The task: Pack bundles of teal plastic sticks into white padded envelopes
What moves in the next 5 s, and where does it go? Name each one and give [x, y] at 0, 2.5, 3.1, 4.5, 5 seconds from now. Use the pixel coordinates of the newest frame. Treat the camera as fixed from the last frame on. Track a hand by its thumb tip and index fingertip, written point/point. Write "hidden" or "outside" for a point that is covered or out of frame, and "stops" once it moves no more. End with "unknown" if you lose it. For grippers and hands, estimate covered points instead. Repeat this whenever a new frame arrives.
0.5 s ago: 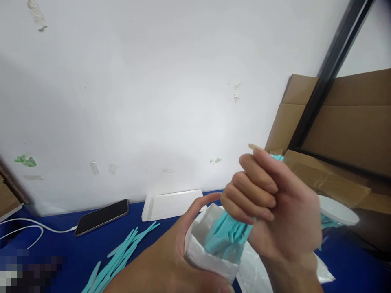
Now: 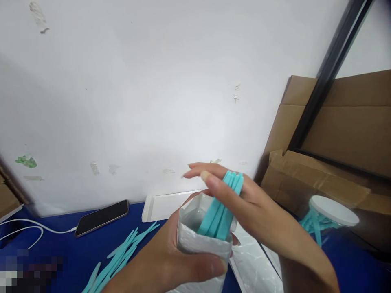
white padded envelope: [202, 254] [196, 254] [233, 242] [243, 248] [243, 248]
left hand: [233, 267]/[229, 211] [188, 199]/[181, 169] [245, 263]/[238, 263] outside [93, 273]/[98, 276]
right hand: [206, 183]/[189, 183] [211, 247]/[178, 216] [222, 167]/[225, 176] unknown

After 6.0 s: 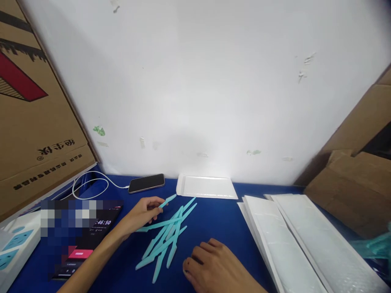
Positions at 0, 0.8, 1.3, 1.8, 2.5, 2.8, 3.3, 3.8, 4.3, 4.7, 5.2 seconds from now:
bundle of teal plastic sticks: [166, 234] [168, 236] [168, 236] [169, 236] [169, 237] [170, 235] [171, 235] [170, 236] [170, 235] [170, 231] [172, 228]
left hand: [165, 208]/[166, 207] [161, 202]/[159, 211] [166, 218]/[160, 222] [166, 218]/[165, 220] [161, 213]/[161, 215] [160, 208]/[167, 191] [175, 214]/[169, 222] [170, 217]/[162, 222] [173, 223]/[166, 225] [168, 212]/[165, 219] [172, 209]/[167, 221]
right hand: [185, 271]/[190, 273] [186, 264]/[183, 270] [186, 266]/[183, 271] [186, 266]/[183, 272] [185, 268]/[184, 273] [185, 268]/[183, 272] [185, 270]/[183, 272] [186, 269]/[184, 274] stops

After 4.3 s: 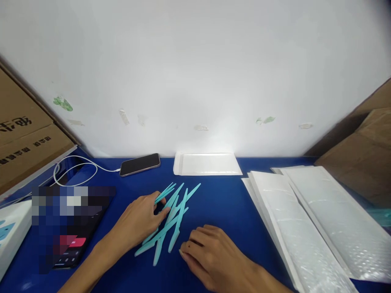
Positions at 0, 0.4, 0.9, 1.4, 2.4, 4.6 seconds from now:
bundle of teal plastic sticks: [168, 216] [166, 214] [168, 212] [172, 215] [173, 215] [171, 235]
left hand: [170, 205]/[163, 207] [163, 195]/[160, 202] [166, 193]/[162, 205] [181, 207]/[174, 212] [175, 218]/[169, 221] [192, 226]/[179, 238]
right hand: [185, 253]/[185, 256] [186, 254]/[185, 257] [185, 255]/[187, 257] [186, 255]/[186, 257] [188, 241]/[178, 225] [151, 254]/[155, 216]

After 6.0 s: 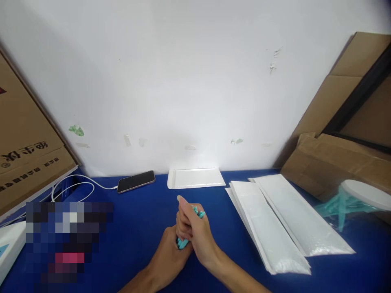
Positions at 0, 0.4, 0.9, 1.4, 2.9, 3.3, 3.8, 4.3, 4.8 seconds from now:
bundle of teal plastic sticks: [190, 228] [234, 217] [326, 261] [302, 260] [324, 171] [316, 152] [304, 153] [257, 160] hidden
white padded envelope: [195, 177] [195, 177] [187, 194] [182, 253] hidden [240, 199] [244, 187] [247, 185] [229, 173]
left hand: [196, 237]/[190, 248] [188, 231]/[195, 213] [188, 213]/[194, 195] [155, 256]/[143, 242] unknown
right hand: [176, 201]/[190, 227] [240, 180]/[249, 210] [366, 218]/[378, 265] [334, 216]/[349, 259] outside [355, 95]/[362, 146] [341, 97]/[339, 151] [247, 138]/[235, 124] [239, 159]/[248, 170]

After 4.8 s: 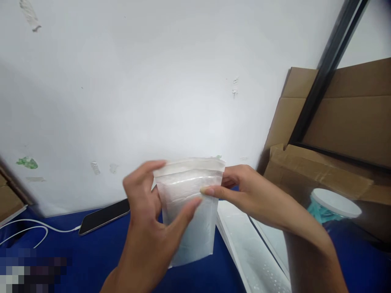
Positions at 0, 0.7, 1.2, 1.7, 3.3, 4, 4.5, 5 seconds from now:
white padded envelope: [189, 213] [200, 228] [204, 251] [261, 240] [253, 248] [253, 243] [200, 221] [199, 223]
stack of white padded envelopes: [269, 248] [269, 248] [269, 248] [269, 248] [269, 248] [272, 244] [212, 221] [211, 222]
left hand: [195, 194]/[162, 162] [168, 197]/[170, 185] [205, 197]/[192, 183] [271, 247]/[267, 234] outside/[277, 269] outside/[272, 265] [195, 259]/[206, 234] [158, 225]/[158, 234]
right hand: [204, 191]/[216, 201] [222, 178]/[209, 187] [203, 224]/[197, 220] [250, 154]/[246, 162] [222, 201]/[222, 202] [264, 210]/[268, 218] [221, 198]/[224, 209] [240, 189]/[241, 200]

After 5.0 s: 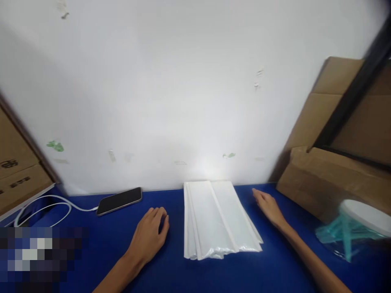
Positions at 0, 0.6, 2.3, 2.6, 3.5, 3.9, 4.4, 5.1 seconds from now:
left hand: [167, 216]/[166, 224] [169, 224]/[163, 233] [170, 232]/[163, 235] [171, 230]/[162, 237] [170, 228]/[161, 242] [170, 229]/[162, 244] stops
right hand: [253, 189]/[252, 201] [246, 197]/[251, 209] [245, 198]/[249, 209] [246, 197]/[249, 209] [242, 206]/[244, 202] [241, 200]/[243, 206] [243, 198]/[244, 208] [244, 198]/[248, 215]

